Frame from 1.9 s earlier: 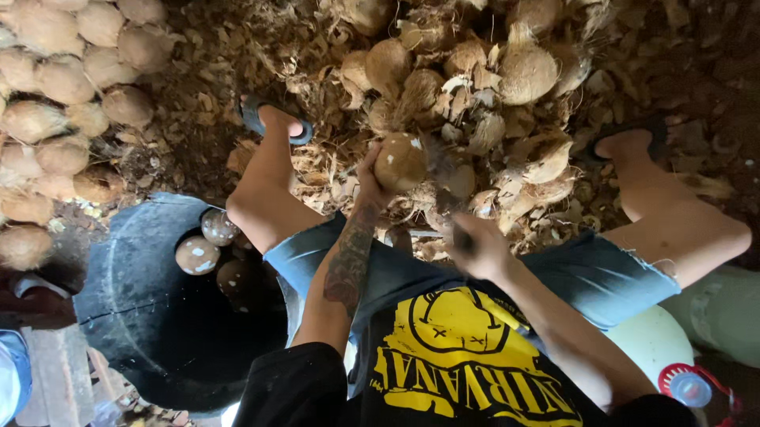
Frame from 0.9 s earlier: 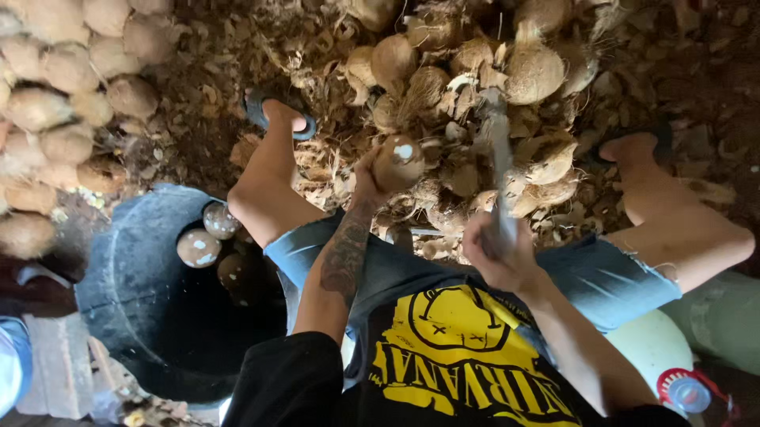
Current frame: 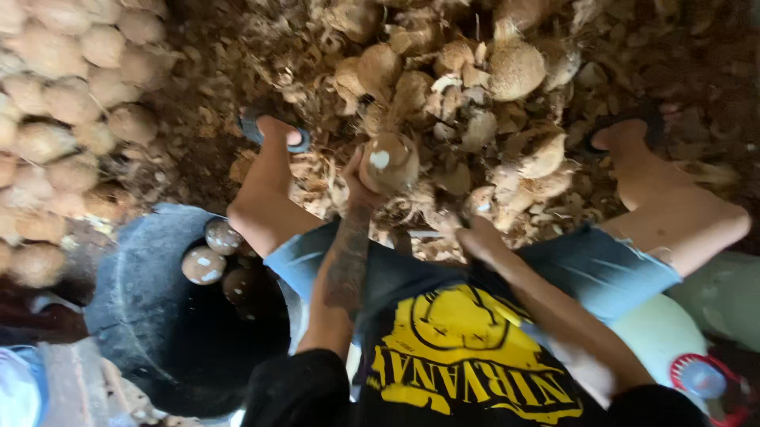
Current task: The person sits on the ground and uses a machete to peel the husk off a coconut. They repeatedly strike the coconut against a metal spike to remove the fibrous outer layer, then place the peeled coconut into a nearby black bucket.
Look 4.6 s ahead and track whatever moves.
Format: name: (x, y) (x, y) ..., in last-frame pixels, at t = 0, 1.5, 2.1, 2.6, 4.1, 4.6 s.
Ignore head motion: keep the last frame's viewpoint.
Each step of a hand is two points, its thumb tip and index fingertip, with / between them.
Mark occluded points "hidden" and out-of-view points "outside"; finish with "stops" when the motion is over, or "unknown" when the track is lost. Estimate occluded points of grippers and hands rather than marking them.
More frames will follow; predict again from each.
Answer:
curved machete with black handle: (449, 204) (548, 219) (525, 242) (438, 193) (447, 193) (420, 181)
right hand: (454, 243)/(463, 253) (461, 244)/(465, 251) (455, 228)/(456, 234) (454, 254)/(461, 256) (451, 239)/(458, 240) (443, 233)/(444, 222)

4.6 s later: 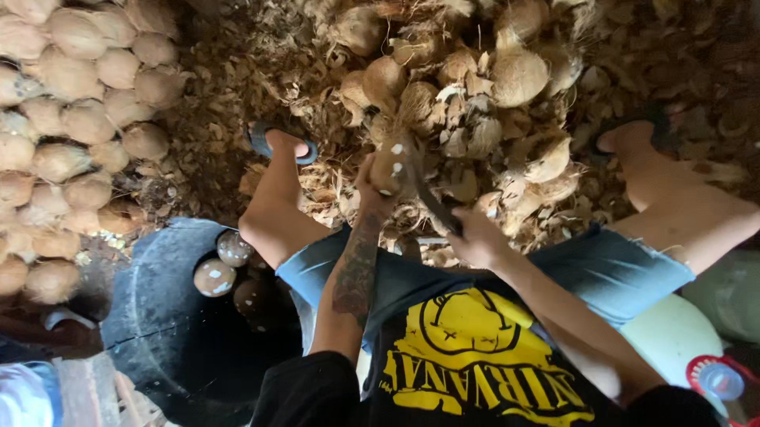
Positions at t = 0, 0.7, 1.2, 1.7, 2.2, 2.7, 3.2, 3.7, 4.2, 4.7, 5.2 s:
brown coconut with white spots: (395, 167) (391, 177) (400, 177) (392, 170) (395, 178) (390, 183) (400, 181) (391, 172) (390, 171) (396, 173) (397, 177)
curved machete with black handle: (427, 192) (457, 208) (440, 207) (505, 221) (477, 175) (445, 196) (441, 209) (443, 187) (452, 209) (428, 190) (516, 240)
left hand: (376, 163)/(390, 168) (357, 163)/(380, 156) (376, 162)/(395, 163) (364, 165)/(384, 159) (361, 162)/(383, 158) (358, 168)/(384, 159) (375, 163)/(392, 163) (353, 172)/(378, 159) (364, 168)/(385, 164) (369, 162)/(392, 163) (371, 163)/(393, 165)
right hand: (450, 244)/(452, 233) (459, 239)/(467, 243) (455, 258)/(459, 254) (458, 278)/(462, 285) (465, 241)/(474, 258) (461, 251)/(458, 251) (451, 256)/(457, 251) (428, 240)/(433, 240) (449, 252)/(452, 252) (453, 234)/(459, 256) (451, 247)/(456, 241)

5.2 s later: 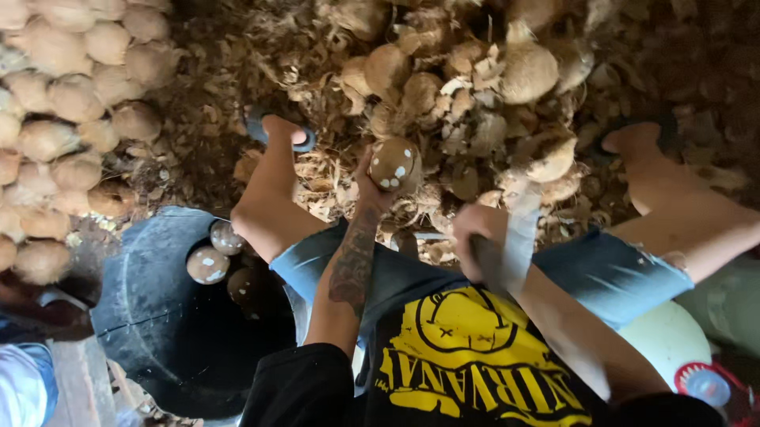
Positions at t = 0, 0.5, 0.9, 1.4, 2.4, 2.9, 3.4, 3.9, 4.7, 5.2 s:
curved machete with black handle: (517, 237) (541, 205) (442, 184) (457, 210) (488, 228) (541, 233) (451, 183) (449, 186) (504, 167) (442, 194)
left hand: (368, 152)/(391, 153) (364, 151)/(392, 150) (377, 155)/(400, 157) (364, 141)/(388, 138) (371, 155)/(394, 154) (378, 155)/(397, 156) (379, 153)/(398, 146) (366, 158)/(389, 149) (364, 156)/(384, 153) (366, 149)/(394, 143)
right hand: (450, 243)/(455, 237) (461, 239)/(468, 247) (458, 249)/(458, 249) (460, 243)/(461, 242) (464, 244)/(469, 249) (461, 246)/(463, 248) (459, 249)/(467, 257) (469, 251)/(472, 249) (466, 231)/(476, 251) (461, 257)/(466, 263)

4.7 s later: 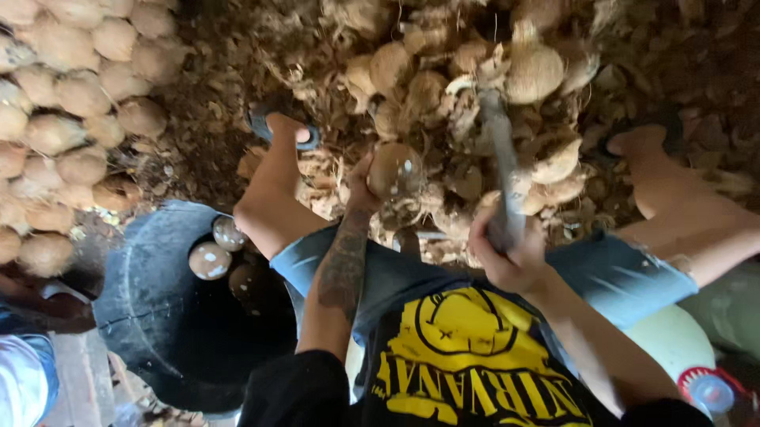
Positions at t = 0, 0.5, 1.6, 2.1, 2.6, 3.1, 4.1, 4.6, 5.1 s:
brown coconut with white spots: (394, 172) (394, 167) (399, 179) (390, 170) (383, 166) (392, 166) (396, 171) (406, 193) (399, 179)
curved machete with black handle: (503, 166) (441, 192) (448, 212) (567, 172) (471, 179) (435, 193) (453, 245) (469, 200) (457, 228)
left hand: (364, 153)/(384, 151) (366, 146)/(394, 142) (377, 159)/(400, 158) (352, 155)/(384, 142) (353, 156)/(377, 148) (368, 156)/(391, 152) (376, 154)/(395, 154) (393, 165)/(405, 169) (379, 153)/(399, 160)
right hand: (464, 230)/(474, 250) (458, 256)/(464, 262) (458, 257)/(470, 253) (481, 263)/(488, 279) (472, 236)/(473, 242) (455, 256)/(452, 254) (450, 269)/(458, 256) (458, 250)/(464, 257) (463, 273)/(462, 249)

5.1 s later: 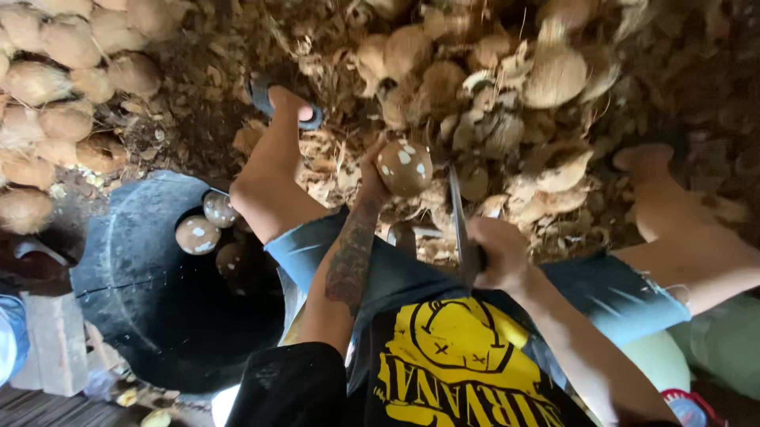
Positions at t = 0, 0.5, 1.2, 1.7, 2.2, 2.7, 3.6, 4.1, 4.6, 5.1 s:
brown coconut with white spots: (404, 167) (409, 167) (405, 168) (407, 157) (397, 160) (409, 160) (406, 159) (401, 156) stops
curved machete with black handle: (460, 225) (470, 215) (457, 187) (455, 185) (476, 160) (470, 176) (468, 262) (491, 214) (480, 193) (509, 150)
left hand: (386, 138)/(405, 147) (394, 139)/(406, 151) (384, 139)/(408, 145) (387, 135)/(410, 146) (354, 136)/(392, 134) (387, 138)/(404, 147) (387, 137)/(405, 145) (376, 135)/(402, 139) (371, 130)/(399, 132) (375, 133)/(396, 133)
right hand: (461, 272)/(462, 247) (472, 250)/(475, 244) (466, 242)/(466, 238) (470, 242)/(470, 237) (470, 230)/(471, 243) (470, 229)/(475, 234) (464, 242)/(475, 249) (471, 242)/(478, 245) (464, 233)/(468, 233) (492, 191)/(501, 180)

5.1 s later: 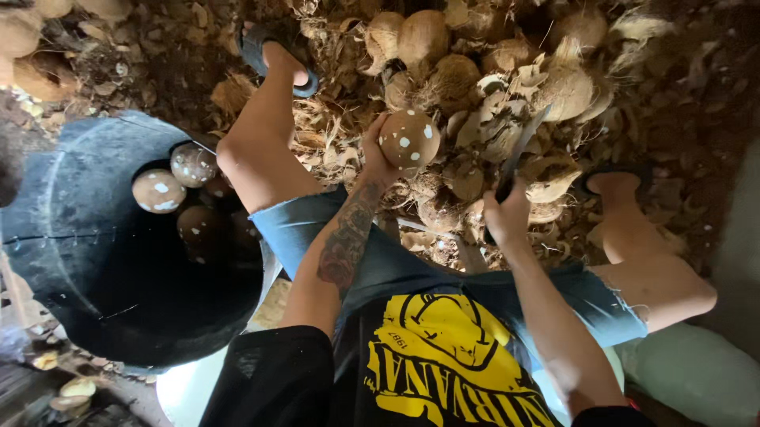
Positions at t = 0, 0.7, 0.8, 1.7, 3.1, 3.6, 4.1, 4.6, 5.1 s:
brown coconut with white spots: (408, 140) (408, 149) (406, 151) (347, 121) (241, 212) (241, 213) (241, 213) hidden hidden
curved machete with black handle: (514, 160) (522, 69) (523, 67) (516, 96) stops
left hand: (385, 116)/(404, 121) (395, 120)/(406, 133) (392, 122)/(403, 133) (312, 122)/(313, 93) (178, 243)/(227, 224) (185, 240)/(223, 220) (170, 206)/(209, 198) (247, 6)/(254, 35) outside
right hand: (487, 197)/(496, 188) (508, 116)/(532, 99) (507, 110)/(534, 90) (373, 109)/(374, 97) (245, 196)/(257, 197) (217, 194)/(213, 194) (192, 131)/(189, 127) (434, 63)/(437, 72) (506, 26)/(508, 38)

